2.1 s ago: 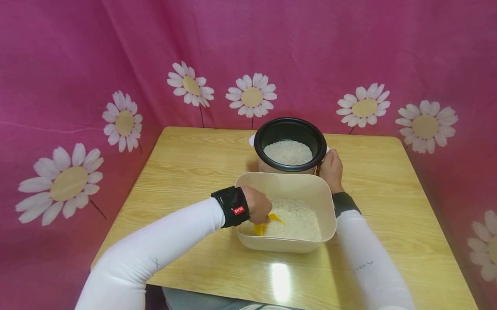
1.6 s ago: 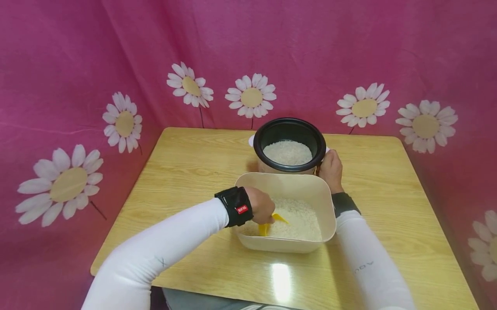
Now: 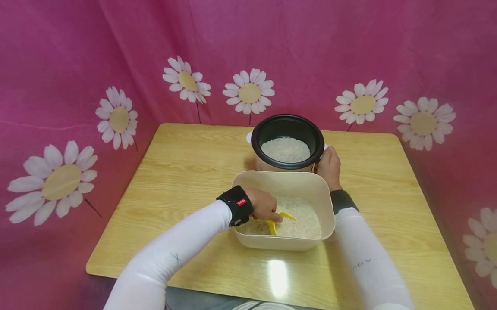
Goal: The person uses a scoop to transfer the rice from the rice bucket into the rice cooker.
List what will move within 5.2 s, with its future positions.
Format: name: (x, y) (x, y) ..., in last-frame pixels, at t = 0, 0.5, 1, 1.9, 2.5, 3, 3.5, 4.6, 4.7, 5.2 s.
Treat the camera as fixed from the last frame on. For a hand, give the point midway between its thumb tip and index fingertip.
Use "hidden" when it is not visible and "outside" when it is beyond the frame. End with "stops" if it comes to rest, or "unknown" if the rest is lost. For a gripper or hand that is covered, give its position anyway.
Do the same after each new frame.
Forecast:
yellow plastic scoop: (277, 220) (278, 220) (281, 216) (286, 204) (282, 196) (282, 185) (281, 168) (273, 131) (272, 130) (271, 128)
left hand: (274, 218) (274, 218) (276, 211) (271, 199) (268, 193) (266, 184) (267, 170) (260, 143) (259, 142) (258, 139)

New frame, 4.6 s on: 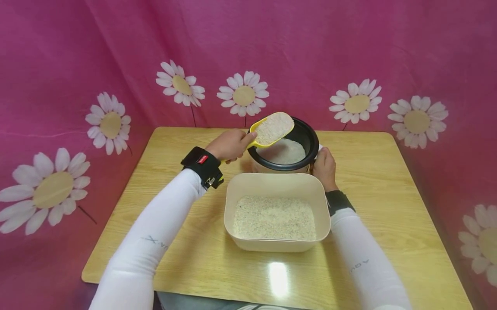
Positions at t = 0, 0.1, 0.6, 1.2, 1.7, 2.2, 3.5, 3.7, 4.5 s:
yellow plastic scoop: (267, 133) (266, 132) (265, 129) (266, 127) (265, 126) (266, 122) (267, 127) (267, 134) (271, 175)
left hand: (254, 145) (253, 144) (252, 141) (254, 138) (254, 135) (255, 133) (253, 139) (251, 146) (253, 179)

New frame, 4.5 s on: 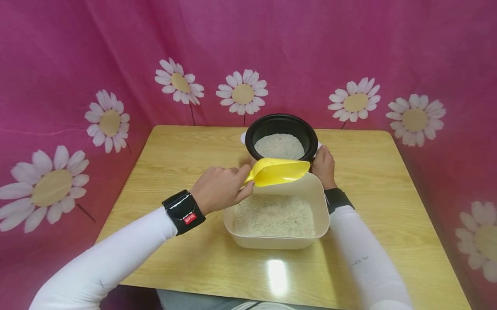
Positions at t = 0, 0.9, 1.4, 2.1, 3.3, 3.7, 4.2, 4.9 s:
yellow plastic scoop: (270, 173) (254, 188) (248, 193) (254, 203) hidden (275, 214) stops
left hand: (252, 177) (243, 190) (241, 202) (243, 206) unknown

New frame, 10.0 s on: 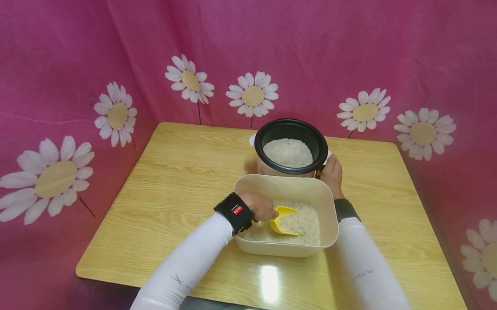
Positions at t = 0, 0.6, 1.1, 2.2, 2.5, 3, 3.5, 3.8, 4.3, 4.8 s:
yellow plastic scoop: (280, 219) (281, 218) (281, 219) (280, 220) (281, 219) (282, 214) (285, 210) (286, 210) (286, 216) (288, 216)
left hand: (271, 217) (271, 217) (272, 218) (272, 218) (272, 216) (272, 211) (275, 209) (277, 208) (276, 213) (276, 212)

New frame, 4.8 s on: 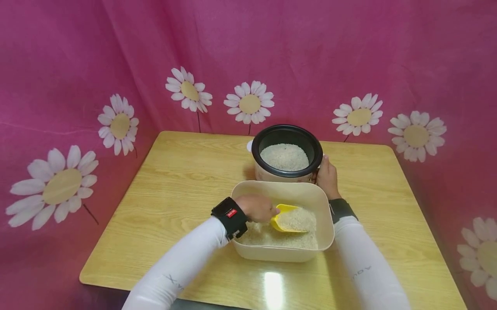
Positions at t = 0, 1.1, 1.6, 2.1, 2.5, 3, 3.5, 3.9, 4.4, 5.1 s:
yellow plastic scoop: (285, 218) (288, 209) (289, 205) (285, 200) (283, 194) (280, 180) (276, 151) (276, 145) (279, 144) (276, 138)
left hand: (273, 215) (273, 207) (272, 204) (267, 200) (267, 194) (263, 185) (261, 160) (263, 155) (266, 154) (265, 146)

